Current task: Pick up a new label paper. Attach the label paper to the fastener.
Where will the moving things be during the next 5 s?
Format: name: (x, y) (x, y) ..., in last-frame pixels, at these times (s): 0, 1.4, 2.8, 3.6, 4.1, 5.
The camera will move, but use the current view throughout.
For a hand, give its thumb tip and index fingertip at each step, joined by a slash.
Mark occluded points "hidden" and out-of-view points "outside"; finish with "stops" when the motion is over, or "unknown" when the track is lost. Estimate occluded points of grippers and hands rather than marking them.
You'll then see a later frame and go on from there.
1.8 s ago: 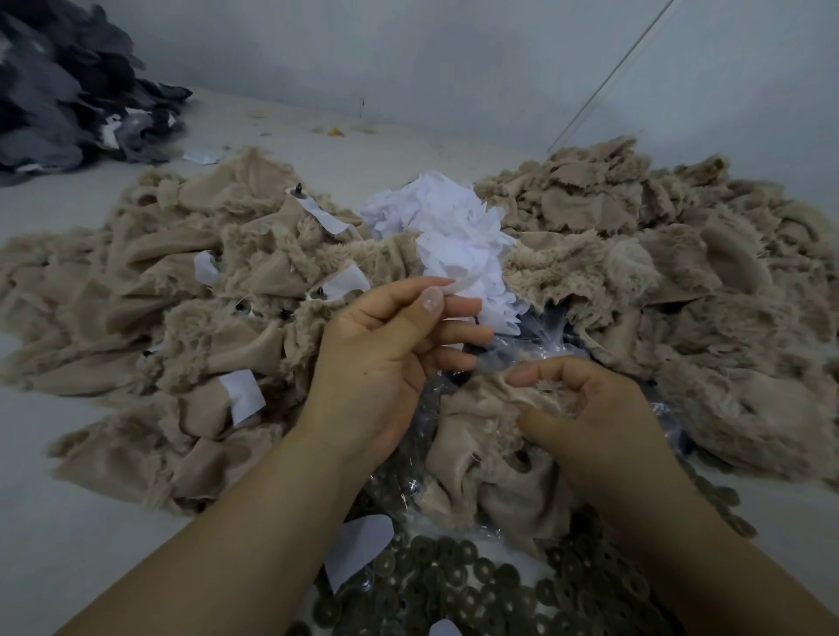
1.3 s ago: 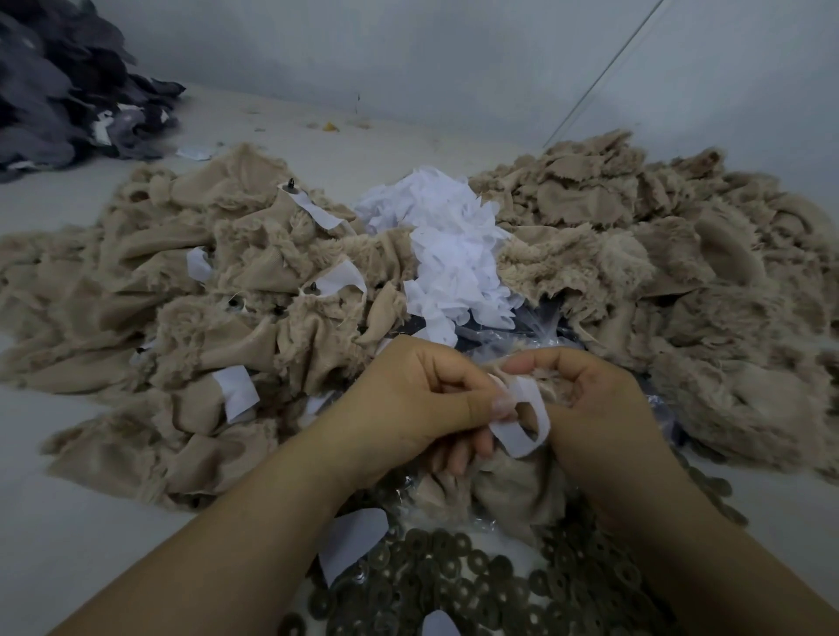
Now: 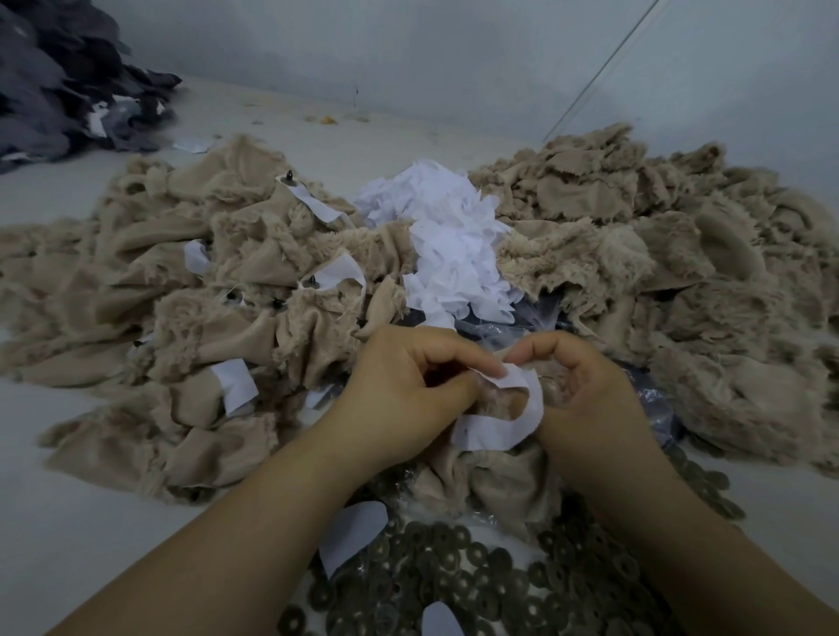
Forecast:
beige plush fabric piece: (498, 469) (531, 447) (501, 447) (496, 451) (499, 448) (511, 441)
curved white label strip: (519, 422) (513, 428) (541, 454) (540, 455) (538, 458) (535, 474)
left hand: (479, 373)/(501, 368) (507, 361)/(510, 366) (494, 360)/(495, 369) (496, 360)/(501, 367) (485, 362)/(496, 375) (487, 367)/(486, 379)
right hand: (479, 382)/(503, 366) (504, 361)/(528, 353) (505, 366)/(508, 374) (502, 366)/(504, 364) (496, 368)/(505, 369) (504, 379)/(508, 378)

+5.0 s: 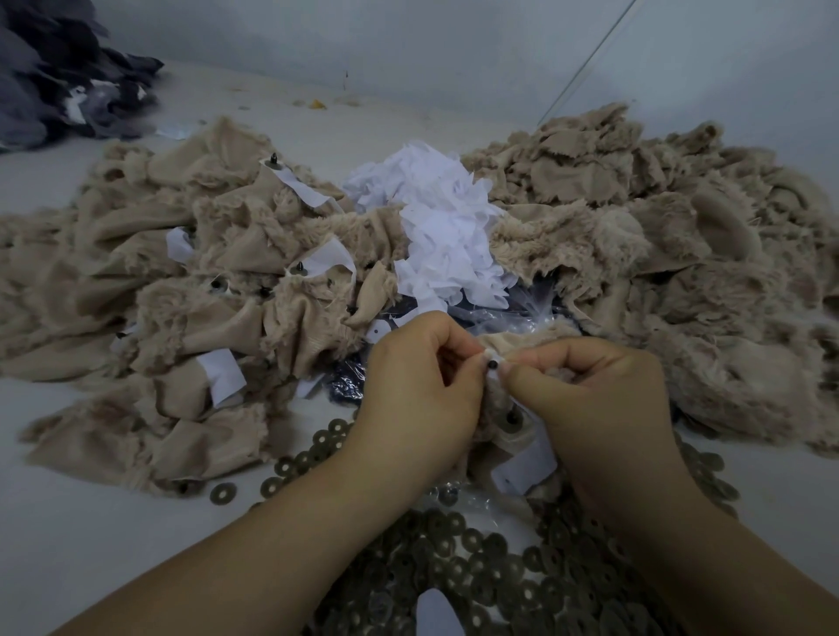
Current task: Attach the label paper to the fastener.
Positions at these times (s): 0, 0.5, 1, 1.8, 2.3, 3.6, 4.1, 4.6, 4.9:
beige plush fabric piece: (505, 426) (496, 415) (496, 407) (493, 407) (490, 402) (487, 398) (484, 403) (489, 456) (492, 457)
curved white label strip: (530, 459) (534, 452) (530, 456) (539, 453) (540, 455) (549, 459) (549, 463) (536, 475) (538, 471)
left hand: (480, 352)/(478, 365) (480, 466)/(420, 463) (471, 522)/(466, 506) (487, 542)/(490, 524) (475, 561)/(494, 550) (498, 558)/(518, 545) (508, 560)/(494, 550) (489, 360)/(499, 354) (483, 360)/(492, 349)

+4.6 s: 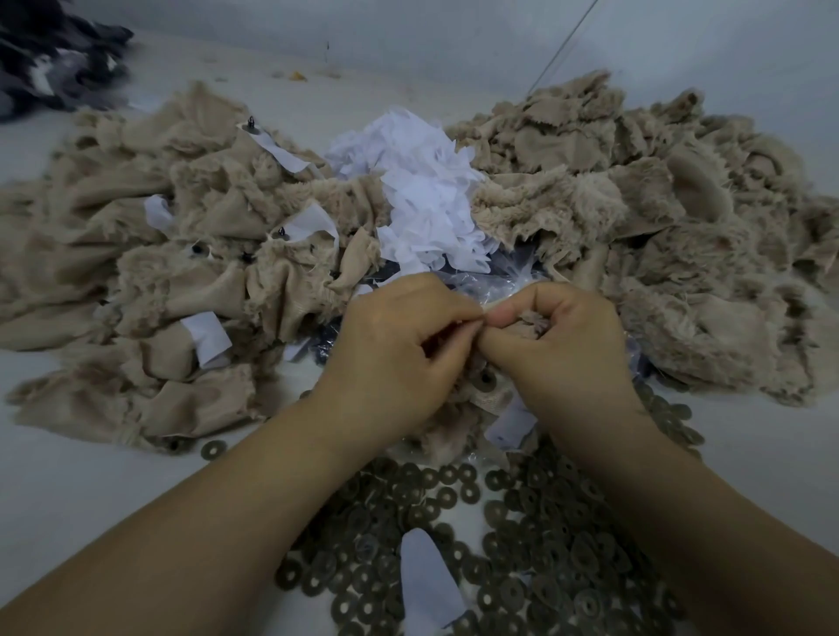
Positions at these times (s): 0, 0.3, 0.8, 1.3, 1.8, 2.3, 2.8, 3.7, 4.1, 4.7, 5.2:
beige plush fabric piece: (469, 407) (472, 408) (462, 406) (469, 404) (474, 406) (487, 370) (481, 362) (489, 366) (489, 376) (496, 379) (488, 375)
curved white label strip: (514, 422) (516, 419) (523, 410) (521, 412) (521, 409) (514, 338) (486, 316) (497, 292) (520, 285) (509, 286) (493, 285)
left hand: (468, 315)/(479, 309) (463, 316)/(471, 306) (473, 323)/(472, 319) (477, 325)/(471, 322) (492, 327)/(488, 312) (474, 325)/(462, 332) (450, 294)/(439, 309) (442, 291)/(445, 314) (449, 294)/(447, 314) (481, 305)/(478, 323) (476, 312)/(462, 337)
right hand: (473, 329)/(487, 328) (478, 331)/(483, 326) (464, 308)/(478, 315) (475, 309)/(475, 304) (489, 307)/(483, 299) (512, 270)/(493, 274) (486, 304)/(478, 284) (484, 296)/(441, 308) (480, 298)/(441, 308) (472, 315)/(432, 318) (487, 300)/(456, 305)

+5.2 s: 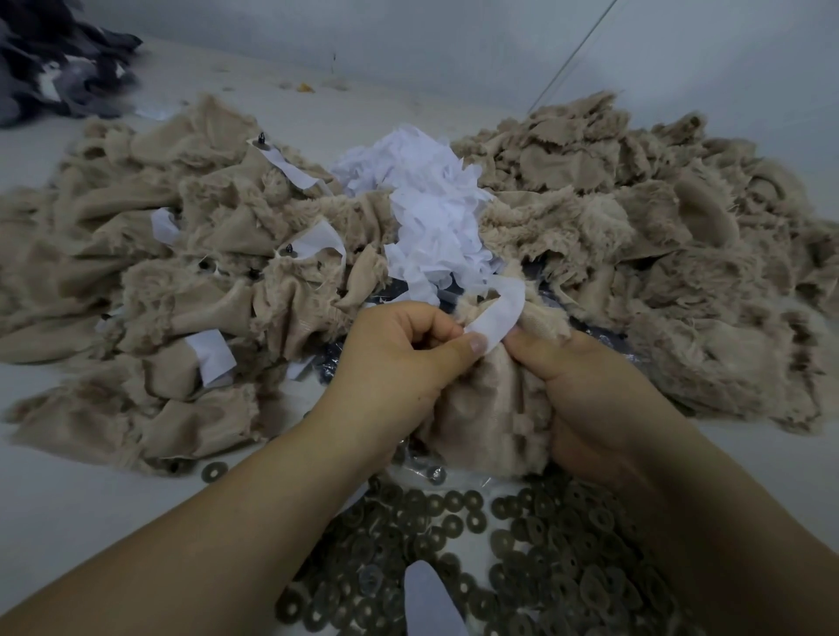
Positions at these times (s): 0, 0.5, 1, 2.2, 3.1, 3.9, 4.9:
beige plush fabric piece: (496, 400) (503, 406) (485, 371) (431, 395) (479, 332) (469, 371) (502, 390)
curved white label strip: (502, 309) (497, 311) (455, 299) (450, 310) (444, 284) (461, 297) (471, 308)
left hand: (484, 336)/(470, 361) (485, 345)/(462, 360) (453, 327)/(432, 338) (446, 342)/(422, 340) (442, 307)/(428, 316) (456, 328)/(440, 324) (467, 336)/(463, 316)
right hand: (495, 323)/(463, 327) (487, 339)/(450, 349) (506, 302)/(481, 343) (474, 384)/(464, 384) (563, 323)/(565, 312) (507, 333)/(516, 320) (480, 330)/(456, 336)

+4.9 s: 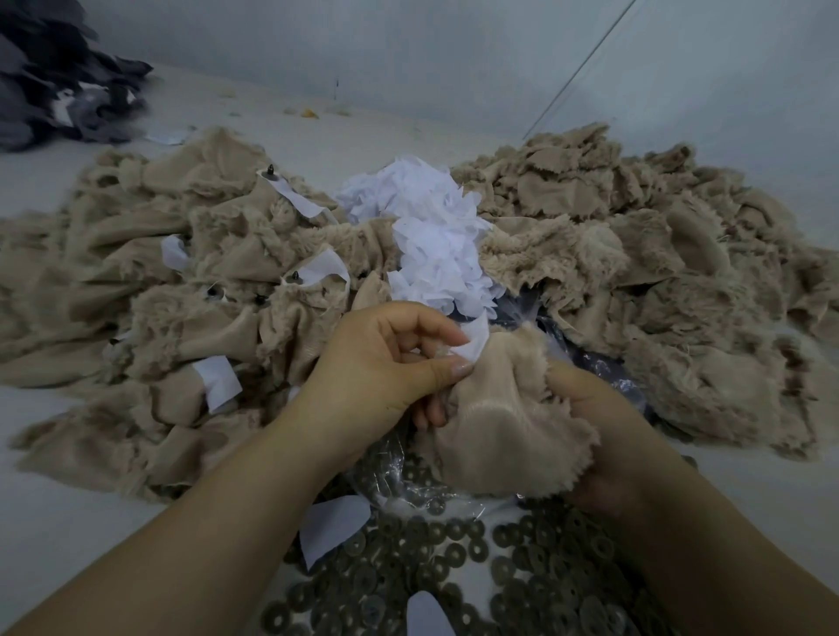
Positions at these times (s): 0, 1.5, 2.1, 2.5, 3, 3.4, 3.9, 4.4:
beige plush fabric piece: (505, 420) (531, 413) (515, 423) (511, 425) (488, 428) (483, 426) (484, 430) (489, 433)
curved white label strip: (473, 337) (475, 332) hidden hidden hidden (459, 323) (453, 327) (460, 331)
left hand: (470, 365)/(465, 344) (517, 397)/(509, 405) (496, 369)/(488, 361) (472, 371)/(485, 369) (471, 364)/(477, 361) (443, 350)/(463, 355) (475, 364)/(464, 368) (482, 378)/(474, 378)

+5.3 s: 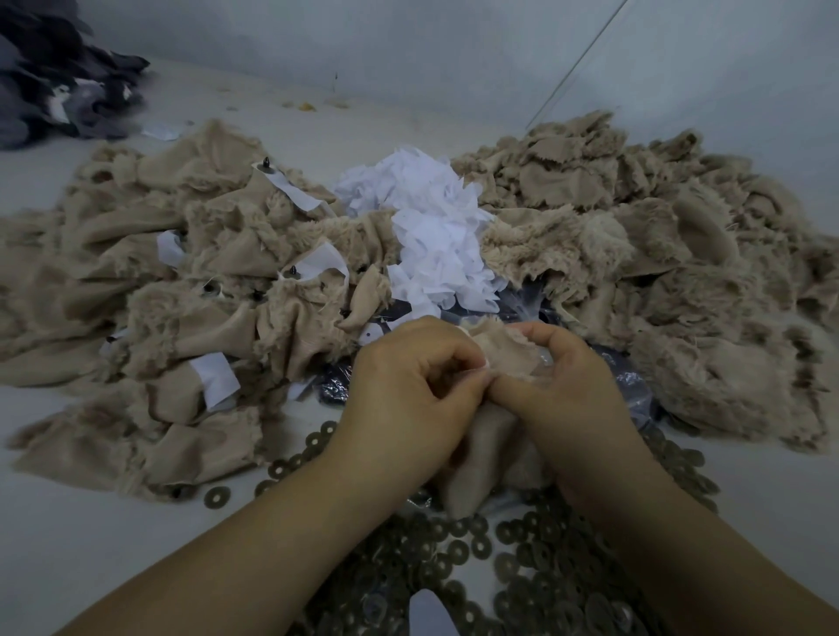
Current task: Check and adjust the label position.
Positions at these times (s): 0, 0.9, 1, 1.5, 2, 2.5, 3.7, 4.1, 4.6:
beige plush fabric piece: (492, 426) (489, 428) (492, 427) (487, 427) (476, 434) (483, 421) (481, 425) stops
curved white label strip: hidden (477, 344) (467, 335) (464, 333) (468, 340) (461, 316) (468, 323) stops
left hand: (484, 367)/(484, 377) (482, 371)/(482, 363) (478, 361)/(470, 364) (473, 359)/(473, 361) (476, 366)/(472, 362) (469, 343)/(448, 332) (482, 366)/(460, 376) (481, 372)/(463, 381) (478, 371)/(467, 378)
right hand: (474, 371)/(499, 332) (481, 361)/(496, 354) (483, 360)/(495, 356) (486, 354)/(499, 350) (471, 366)/(486, 355) (485, 353)/(495, 347) (479, 362)/(519, 358) (482, 363)/(515, 371) (494, 357)/(514, 368)

